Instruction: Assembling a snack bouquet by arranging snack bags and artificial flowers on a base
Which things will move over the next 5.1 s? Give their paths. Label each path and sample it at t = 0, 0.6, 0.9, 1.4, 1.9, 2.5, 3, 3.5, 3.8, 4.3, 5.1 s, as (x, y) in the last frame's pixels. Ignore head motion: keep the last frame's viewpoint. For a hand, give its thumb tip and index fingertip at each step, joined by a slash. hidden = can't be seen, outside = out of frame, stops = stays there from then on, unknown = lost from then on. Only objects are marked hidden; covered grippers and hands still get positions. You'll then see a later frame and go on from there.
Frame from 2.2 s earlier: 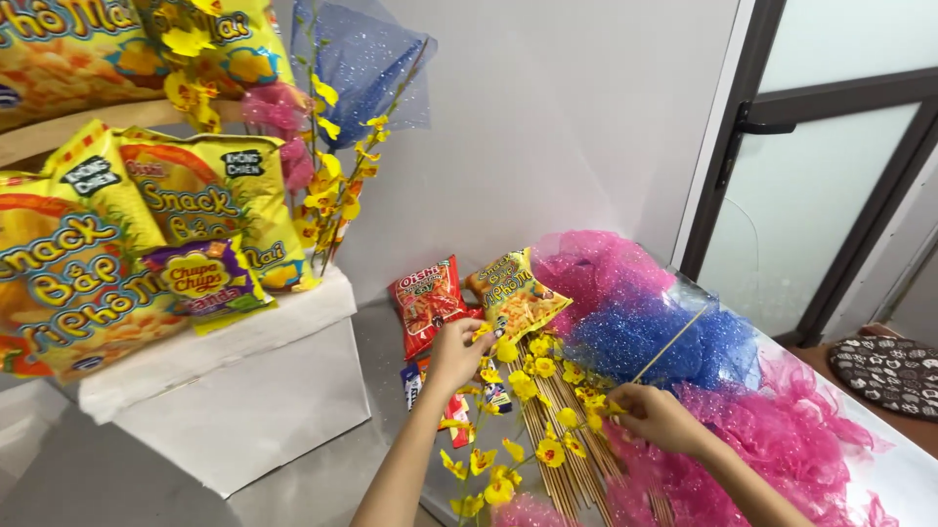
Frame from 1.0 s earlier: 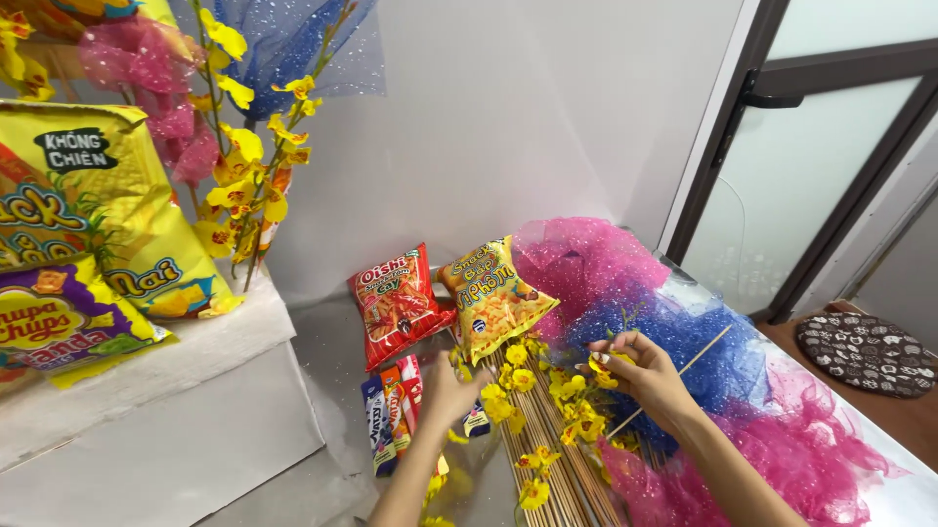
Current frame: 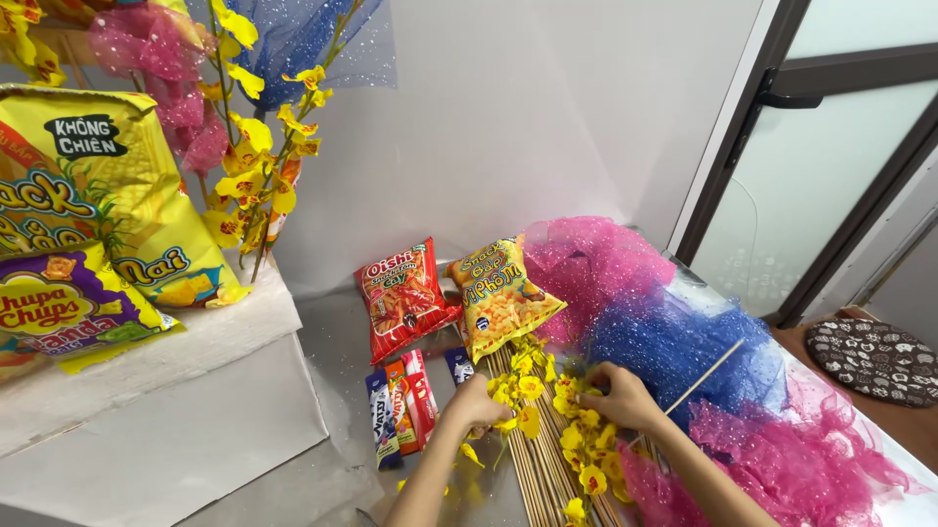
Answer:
yellow artificial orchid sprig: (491, 425) (468, 447) (474, 446) (439, 439) (448, 393) (450, 374) (412, 370) (74, 421) outside hidden outside
yellow artificial orchid sprig: (586, 439) (620, 409) (620, 410) (612, 410) (610, 423) (585, 444) (470, 456) (470, 456) (470, 456) hidden hidden
left hand: (508, 417)/(493, 399) (490, 459)/(480, 428) (495, 461)/(489, 445) (481, 431)/(468, 401) (472, 360)/(471, 327) (462, 338)/(462, 304) (436, 320)/(431, 289) (94, 367)/(79, 329) outside outside outside
right hand: (577, 399)/(589, 383) (611, 374)/(620, 380) (609, 376)/(615, 376) (606, 364)/(606, 360) (616, 345)/(616, 347) (558, 336)/(560, 327) (421, 376)/(420, 365) (44, 435)/(46, 425) outside unknown

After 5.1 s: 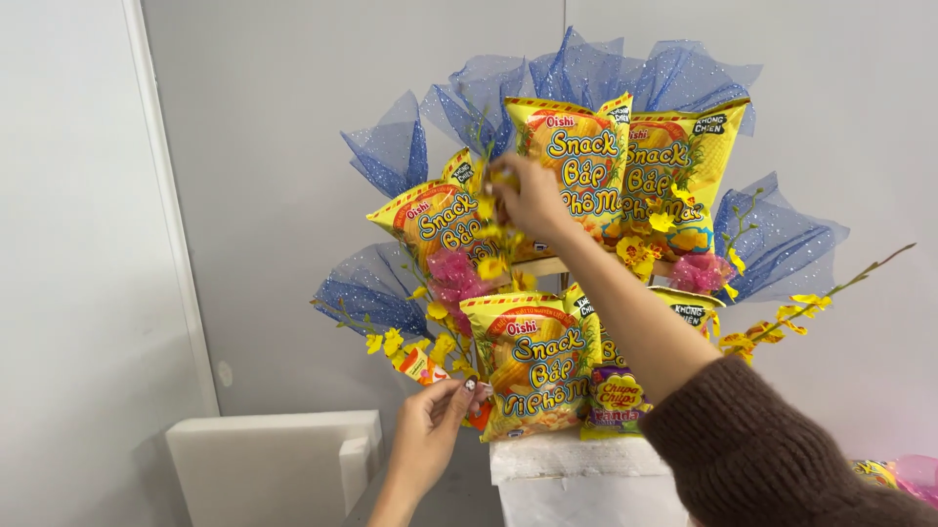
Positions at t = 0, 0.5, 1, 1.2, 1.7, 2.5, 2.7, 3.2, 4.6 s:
yellow artificial orchid sprig: (491, 212) (497, 236) (494, 212) (517, 163) (497, 256) (493, 262) (493, 265) (488, 260) (499, 264)
left hand: (470, 388)/(483, 391) (466, 394)/(481, 400) (461, 399)/(474, 404) (463, 399)/(478, 404) (468, 403)/(481, 410) (472, 408)/(484, 413) (473, 410)/(485, 414) (477, 407)/(490, 412) (475, 430)/(490, 438)
right hand: (496, 180)/(490, 171) (492, 213)/(490, 204) (502, 175)/(491, 161) (526, 118)/(515, 103) (493, 244)/(493, 237) (485, 248)/(487, 237) (488, 254)/(486, 241) (485, 259)/(488, 245) (503, 263)/(507, 243)

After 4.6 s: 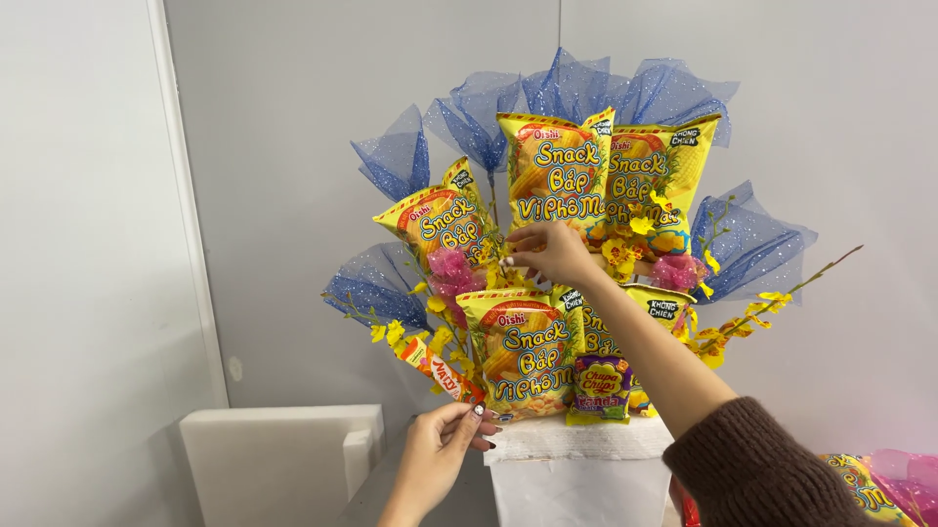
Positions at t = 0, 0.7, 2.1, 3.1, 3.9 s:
yellow artificial orchid sprig: (501, 263) (513, 187) (497, 247) (503, 205) (496, 196)
right hand: (505, 262)/(509, 244) (523, 170)/(524, 174) (497, 236)/(505, 241) (506, 199)/(507, 198) (507, 205)/(505, 194)

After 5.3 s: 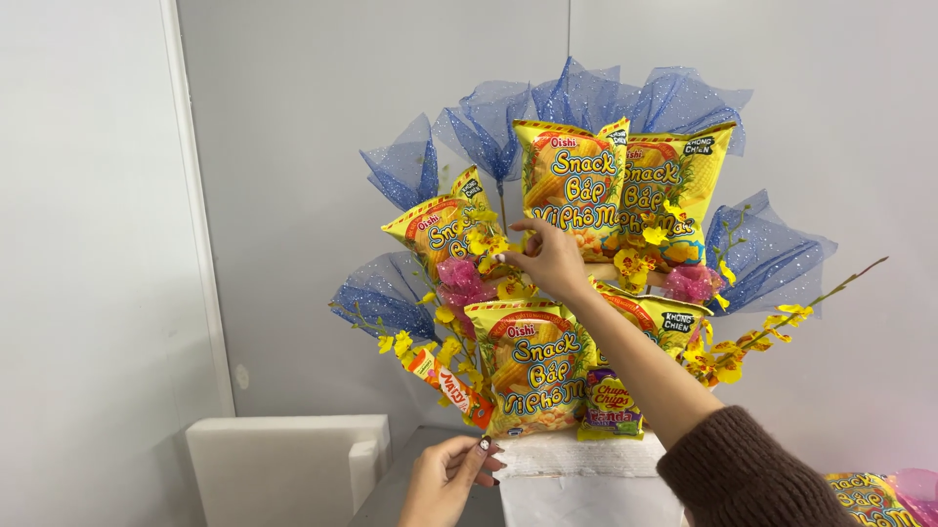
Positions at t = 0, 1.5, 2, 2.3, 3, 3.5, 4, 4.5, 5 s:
yellow artificial orchid sprig: (491, 252) (509, 258) (502, 267) (499, 268) (501, 264) (500, 267) (503, 271) (504, 270) (506, 260)
left hand: (484, 443)/(498, 453) (475, 451)/(488, 460) (472, 451)/(484, 459) (471, 451)/(486, 461) (476, 451)/(488, 462) (471, 454)/(484, 465) (479, 456)/(490, 465) (468, 458)/(482, 468) (470, 457)/(483, 468)
right hand: (501, 256)/(512, 230) (532, 281)/(540, 280) (527, 282)/(526, 291) (510, 289)/(529, 299) (510, 285)/(536, 296) (506, 290)/(527, 299) (510, 283)/(541, 297) (504, 275)/(523, 274) (510, 240)/(512, 242)

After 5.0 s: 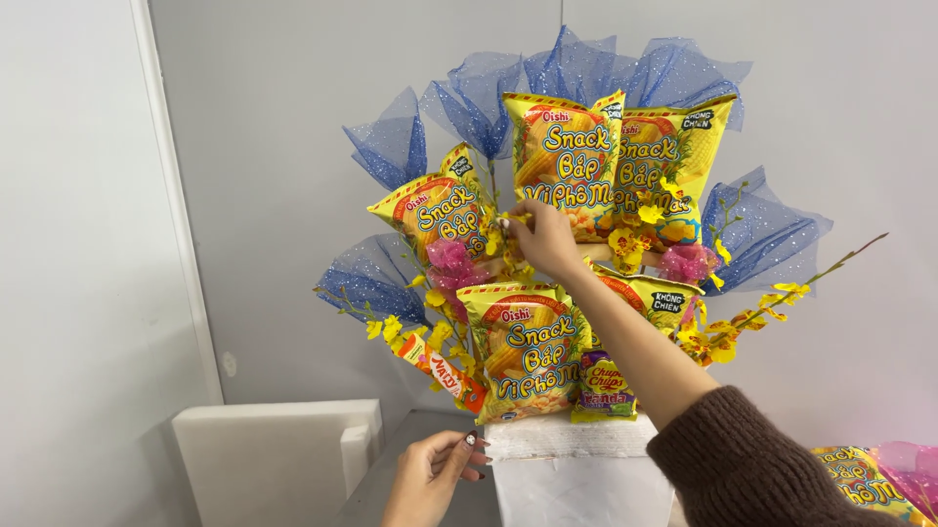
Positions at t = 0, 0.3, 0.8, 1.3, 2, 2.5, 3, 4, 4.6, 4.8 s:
yellow artificial orchid sprig: (503, 242) (499, 215) (500, 230) (501, 226) (497, 231) (494, 238) (492, 240) (483, 231) (500, 218) (494, 233)
left hand: (470, 438)/(482, 448) (467, 438)/(481, 447) (465, 440)/(477, 448) (460, 439)/(473, 449) (459, 443)/(474, 451) (457, 445)/(471, 454) (463, 445)/(476, 454) (424, 444)/(440, 452) stops
right hand: (507, 221)/(508, 223) (515, 190)/(517, 189) (512, 216)/(514, 210) (516, 204)/(512, 200) (507, 215)/(510, 209) (497, 236)/(506, 206) (497, 240)/(500, 209) (472, 207)/(476, 206) (490, 185)/(497, 183) (487, 211)/(495, 209)

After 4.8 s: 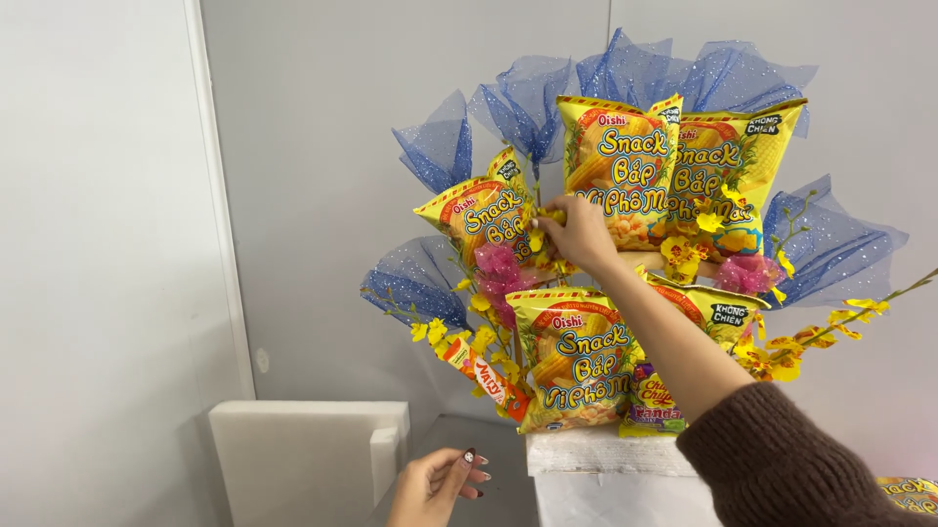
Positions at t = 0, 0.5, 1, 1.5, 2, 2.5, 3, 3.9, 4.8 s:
yellow artificial orchid sprig: (541, 239) (544, 236) (540, 251) (549, 254) (547, 250) (554, 246) (569, 247) (569, 253) (606, 269)
left hand: (469, 455)/(483, 463) (489, 443)/(504, 453) (506, 435)/(517, 443) (552, 312)/(553, 295) (580, 293)/(562, 287) (580, 286)/(562, 282) (594, 280)/(566, 278) (572, 287)/(572, 286) (566, 301)/(574, 297)
right hand: (535, 217)/(541, 215) (540, 221)/(544, 209) (532, 238)/(531, 217) (551, 242)/(543, 216) (554, 241)/(546, 209) (559, 248)/(551, 206) (600, 242)/(579, 217) (687, 266)/(648, 248) (709, 279)/(676, 268)

